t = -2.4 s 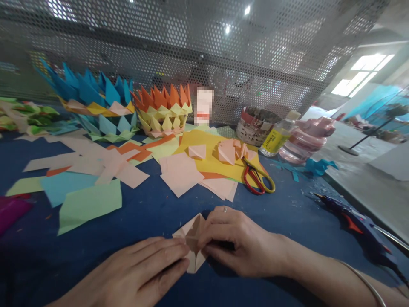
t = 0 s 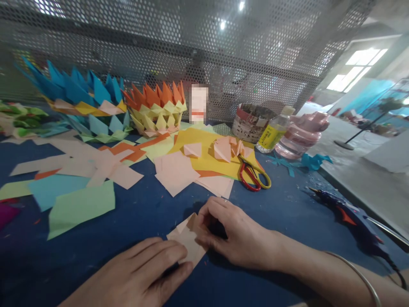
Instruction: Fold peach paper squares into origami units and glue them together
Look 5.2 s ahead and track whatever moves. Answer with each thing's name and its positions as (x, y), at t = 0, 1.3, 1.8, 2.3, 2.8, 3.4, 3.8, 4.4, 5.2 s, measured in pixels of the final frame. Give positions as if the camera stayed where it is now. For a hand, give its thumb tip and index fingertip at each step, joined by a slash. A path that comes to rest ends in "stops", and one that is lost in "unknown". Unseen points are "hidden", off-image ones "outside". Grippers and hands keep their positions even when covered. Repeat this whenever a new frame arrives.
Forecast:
folded peach origami unit: (189, 240) (194, 222) (194, 221) (194, 221) (197, 227) (199, 227) (198, 226) (189, 225) (183, 220)
left hand: (173, 286)/(195, 267) (165, 263)/(192, 242) (170, 263)/(194, 240) (168, 260)/(196, 241) (164, 246)/(181, 224) (166, 240)/(185, 217) (165, 237)/(182, 214) (164, 233)/(177, 206) (177, 227)/(180, 213)
right hand: (199, 237)/(203, 232) (201, 232)/(192, 244) (208, 229)/(198, 246) (216, 232)/(195, 246) (218, 229)/(202, 243) (218, 203)/(209, 207) (204, 211)/(221, 225) (207, 213)/(214, 223) (201, 219)/(204, 227)

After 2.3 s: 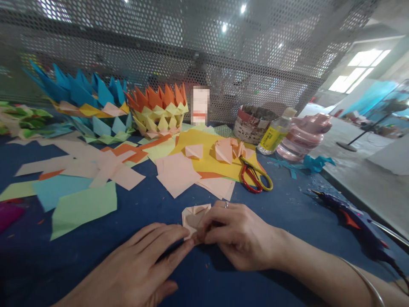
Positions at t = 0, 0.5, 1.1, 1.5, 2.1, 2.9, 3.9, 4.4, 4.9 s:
folded peach origami unit: (196, 223) (199, 229) (201, 230) (200, 229) (191, 227) (184, 223) (190, 236) (186, 234) (184, 233)
left hand: (169, 263)/(197, 244) (165, 249)/(183, 226) (168, 242)/(186, 219) (166, 239)/(183, 216) (166, 235)/(179, 207) (178, 229)/(182, 215) (167, 228)/(176, 234) (161, 238)/(177, 235) (170, 243)/(175, 228)
right hand: (218, 235)/(196, 249) (219, 232)/(203, 246) (220, 205)/(211, 209) (206, 213)/(222, 227) (208, 215)/(215, 225) (202, 222)/(205, 229) (201, 233)/(193, 227) (196, 240)/(190, 240) (199, 241)/(199, 248)

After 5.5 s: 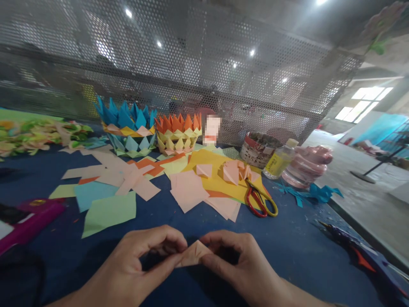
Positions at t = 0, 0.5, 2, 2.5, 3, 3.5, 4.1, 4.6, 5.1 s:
folded peach origami unit: (194, 254) (194, 254) (193, 268) (191, 277) (187, 279) (188, 279) (188, 279) (188, 279) (188, 283)
left hand: (181, 249)/(186, 254) (189, 261)/(189, 242) (189, 265)/(172, 291) (188, 267)/(183, 274) (188, 261)/(187, 266) (185, 265)/(187, 268) (179, 272)/(185, 266) (179, 273)/(191, 258) (180, 273)/(182, 282)
right hand: (199, 255)/(196, 250) (203, 250)/(209, 264) (196, 265)/(202, 278) (189, 282)/(194, 280) (196, 278)/(196, 271) (202, 272)/(200, 273) (199, 271)/(198, 272) (200, 271)/(194, 268) (203, 277)/(199, 277)

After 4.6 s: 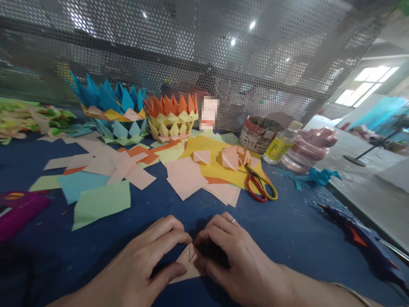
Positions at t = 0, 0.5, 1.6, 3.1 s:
left hand: (180, 258)/(192, 244) (181, 259)/(183, 268) (171, 275)/(191, 269) (166, 286)/(183, 280)
right hand: (202, 256)/(195, 253) (204, 261)/(200, 262) (206, 257)/(198, 276) (204, 241)/(201, 242)

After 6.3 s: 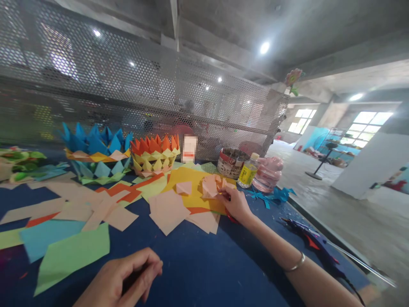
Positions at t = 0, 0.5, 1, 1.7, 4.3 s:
folded peach origami unit: (222, 194) (209, 199) (209, 192) stops
peach paper square: (169, 211) (169, 211) (169, 211) (170, 213) (159, 238)
right hand: (216, 194)/(218, 188) (214, 200)/(210, 200) (209, 194)/(210, 187) (179, 211)/(182, 204) (168, 238)/(180, 248)

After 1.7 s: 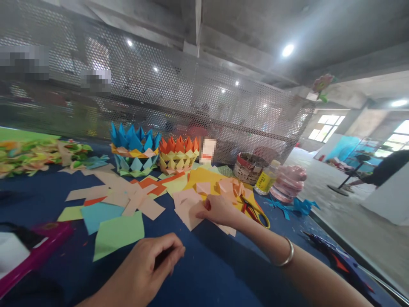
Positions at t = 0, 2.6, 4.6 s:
peach paper square: (191, 211) (189, 232) (187, 244)
right hand: (199, 210)/(202, 204) (197, 234)/(206, 244) (197, 236)/(208, 248)

